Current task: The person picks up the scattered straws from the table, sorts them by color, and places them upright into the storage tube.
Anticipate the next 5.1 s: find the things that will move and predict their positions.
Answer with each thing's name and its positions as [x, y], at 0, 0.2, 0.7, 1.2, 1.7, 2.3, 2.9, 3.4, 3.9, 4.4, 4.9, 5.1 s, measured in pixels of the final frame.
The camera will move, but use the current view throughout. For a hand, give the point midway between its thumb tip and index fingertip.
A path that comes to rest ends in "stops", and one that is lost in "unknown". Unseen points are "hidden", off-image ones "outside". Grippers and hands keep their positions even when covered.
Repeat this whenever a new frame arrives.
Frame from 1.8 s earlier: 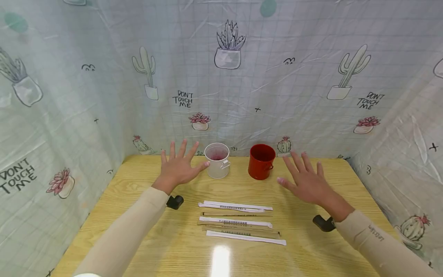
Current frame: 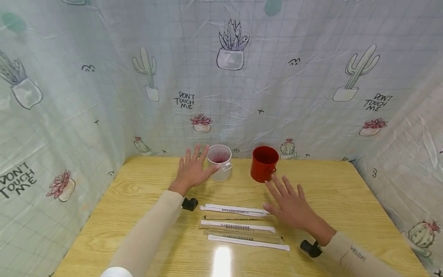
right hand: [264, 193] [263, 195] [263, 198] [261, 198] [260, 199] [259, 201] [261, 202] [258, 205] [254, 208] [251, 209] stops

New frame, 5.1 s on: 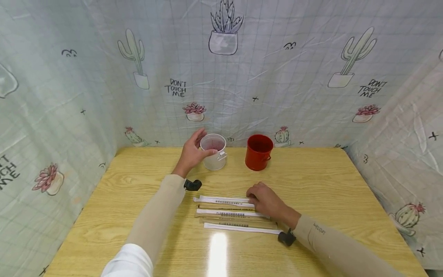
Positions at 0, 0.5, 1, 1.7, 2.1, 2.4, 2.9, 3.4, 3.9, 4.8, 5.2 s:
white paper-wrapped straw: [233, 199] [235, 195] [234, 182] [222, 165] [213, 163] [209, 152] [219, 128] [209, 134] [201, 147] stops
right hand: [247, 200] [253, 196] [253, 184] [239, 169] [232, 164] [227, 158] [219, 140] [212, 144] [220, 151] [241, 198] [243, 206]

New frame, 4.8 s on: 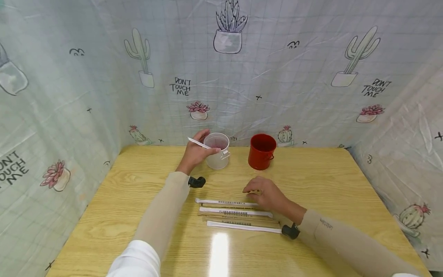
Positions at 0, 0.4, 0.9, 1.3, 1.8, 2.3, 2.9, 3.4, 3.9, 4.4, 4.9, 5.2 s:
white paper-wrapped straw with printed text: [229, 202] [229, 202] [230, 203] [230, 203] [230, 195] [229, 174] [221, 135] [211, 133] [203, 145] stops
right hand: [244, 196] [246, 204] [248, 204] [251, 204] [252, 197] [246, 182] [229, 150] [216, 143] [214, 146] [230, 167] [251, 200] [258, 210]

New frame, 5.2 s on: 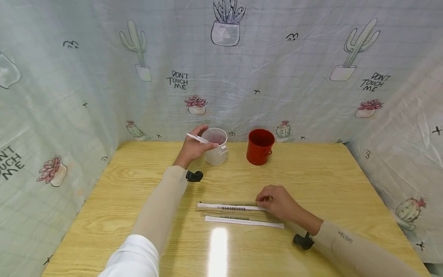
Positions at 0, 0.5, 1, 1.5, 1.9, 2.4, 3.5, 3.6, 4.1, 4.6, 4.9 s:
white paper-wrapped straw with printed text: [233, 207] [234, 207] [231, 209] [231, 200] [228, 186] [222, 170] [208, 120] [208, 118] [204, 114] [203, 138] [203, 140]
right hand: [256, 205] [252, 209] [251, 209] [254, 203] [250, 191] [242, 177] [220, 139] [218, 137] [214, 133] [212, 137] [214, 138]

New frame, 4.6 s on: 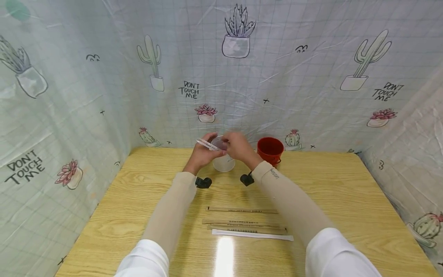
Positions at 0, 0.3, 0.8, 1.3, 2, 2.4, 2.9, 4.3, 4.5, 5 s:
white paper-wrapped straw: [253, 235] [253, 235] [253, 235] [253, 235] [253, 234] [252, 235] [251, 237] [240, 177] [236, 157] [232, 129]
right hand: [221, 144] [223, 145] [230, 160] [248, 200] [267, 237] [266, 239] [267, 237] [250, 183] [244, 166] [231, 139]

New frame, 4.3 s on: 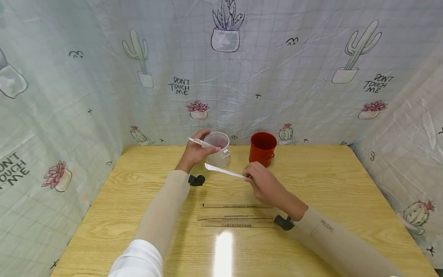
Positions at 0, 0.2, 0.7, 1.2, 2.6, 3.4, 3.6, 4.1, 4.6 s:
white paper-wrapped straw: [233, 174] [228, 154] [224, 126] [209, 135] [208, 144] stops
left hand: [213, 140] [213, 141] [213, 140] [213, 139] [209, 165] [246, 153] [254, 147] [261, 136] [262, 139]
right hand: [243, 179] [236, 163] [223, 135] [214, 144] [250, 189] [256, 205] [254, 207] [248, 211] [249, 211]

